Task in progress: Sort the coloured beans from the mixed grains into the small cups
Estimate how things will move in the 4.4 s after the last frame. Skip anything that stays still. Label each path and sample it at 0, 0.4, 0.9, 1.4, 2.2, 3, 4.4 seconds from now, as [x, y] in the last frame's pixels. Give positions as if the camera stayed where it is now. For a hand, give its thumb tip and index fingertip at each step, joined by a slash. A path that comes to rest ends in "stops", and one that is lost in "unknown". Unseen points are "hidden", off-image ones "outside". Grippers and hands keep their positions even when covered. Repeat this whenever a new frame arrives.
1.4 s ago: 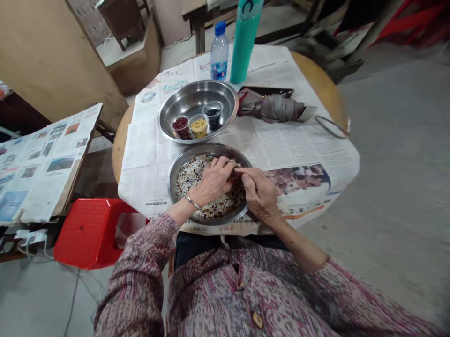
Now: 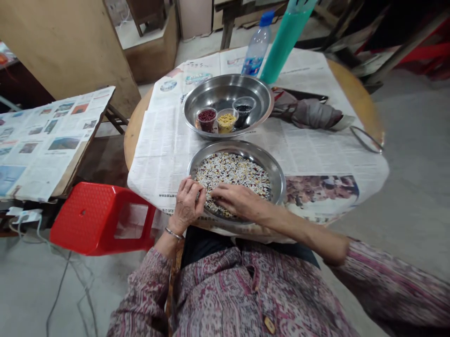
right hand: [217, 199]/[212, 200] [199, 179]/[198, 170] [230, 191]/[227, 194] [210, 203]/[197, 186] [220, 196]/[209, 198] [222, 192]/[214, 194] [214, 181]/[213, 157]

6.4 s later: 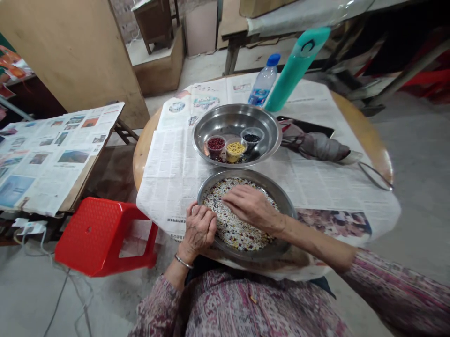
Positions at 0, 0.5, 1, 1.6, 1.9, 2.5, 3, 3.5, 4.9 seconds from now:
left hand: [214, 218]/[217, 220] [213, 218]/[217, 221] [214, 218]/[217, 221] [213, 218]/[217, 221] [214, 218]/[217, 221] [213, 216]/[217, 219] [229, 214]/[231, 192] [234, 216]/[245, 215] [250, 231]/[254, 228]
right hand: [225, 200]/[221, 201] [211, 144]/[207, 145] [210, 145]/[206, 149] [213, 143]/[211, 145] [215, 140]/[211, 143] [235, 211]/[231, 214] [244, 211]/[237, 212] [258, 217]/[242, 211] [282, 216]/[273, 211]

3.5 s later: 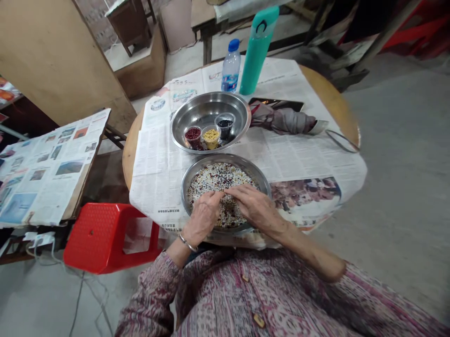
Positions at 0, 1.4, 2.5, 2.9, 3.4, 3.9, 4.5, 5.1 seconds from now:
left hand: [216, 200]/[225, 198] [231, 211]/[235, 208] [212, 195]/[219, 196] [225, 201]/[233, 189] [210, 187]/[217, 188] [232, 201]/[237, 188] [208, 193]/[214, 191] [237, 196]/[242, 195]
right hand: [236, 198]/[223, 195] [255, 193]/[247, 189] stops

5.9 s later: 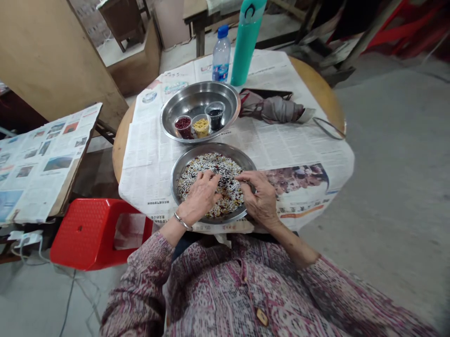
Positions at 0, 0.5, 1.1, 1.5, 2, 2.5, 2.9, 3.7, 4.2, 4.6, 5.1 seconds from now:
left hand: [218, 193]/[221, 180] [220, 182]/[225, 172] [207, 175]/[213, 176] [212, 172]/[209, 159] [217, 177]/[223, 181] [226, 184]/[233, 172] [212, 182]/[218, 184] [225, 180]/[232, 176] [228, 179]/[233, 179] [210, 187]/[216, 190] [220, 200]/[224, 204]

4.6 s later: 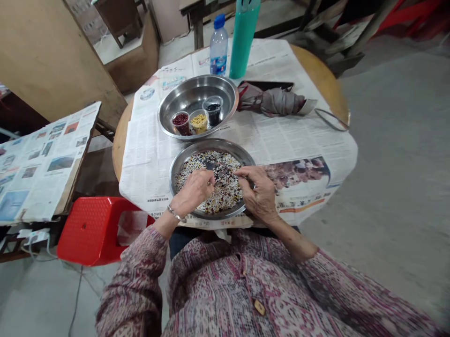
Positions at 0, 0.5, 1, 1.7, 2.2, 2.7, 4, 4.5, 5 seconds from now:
left hand: [209, 184]/[215, 187] [219, 196]/[223, 200] [221, 174]/[226, 169] [214, 189]/[220, 183] [214, 173]/[220, 175] [231, 198]/[238, 185] [194, 180]/[200, 181] [214, 176]/[220, 176] [191, 184]/[197, 180]

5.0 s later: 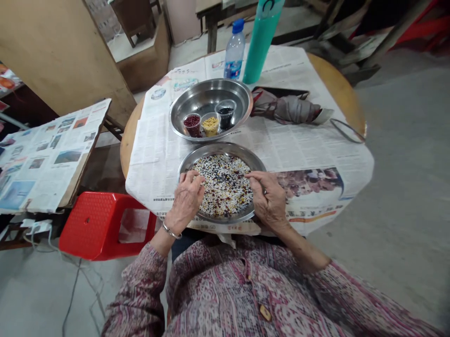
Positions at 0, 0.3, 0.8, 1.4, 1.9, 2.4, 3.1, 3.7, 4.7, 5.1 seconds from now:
left hand: [199, 185]/[205, 182] [190, 189]/[201, 181] [186, 189]/[192, 179] [189, 187]/[195, 177] [188, 187]/[194, 178] [189, 187]/[195, 179] [186, 187]/[190, 174] stops
right hand: [252, 180]/[243, 178] [233, 184]/[228, 177] [200, 200]/[196, 200] [219, 172]/[213, 174] [201, 189]/[199, 188] [215, 175]/[212, 171] [192, 190]/[188, 187] [210, 206]/[204, 202] [219, 198]/[218, 199] [229, 207]/[226, 212]

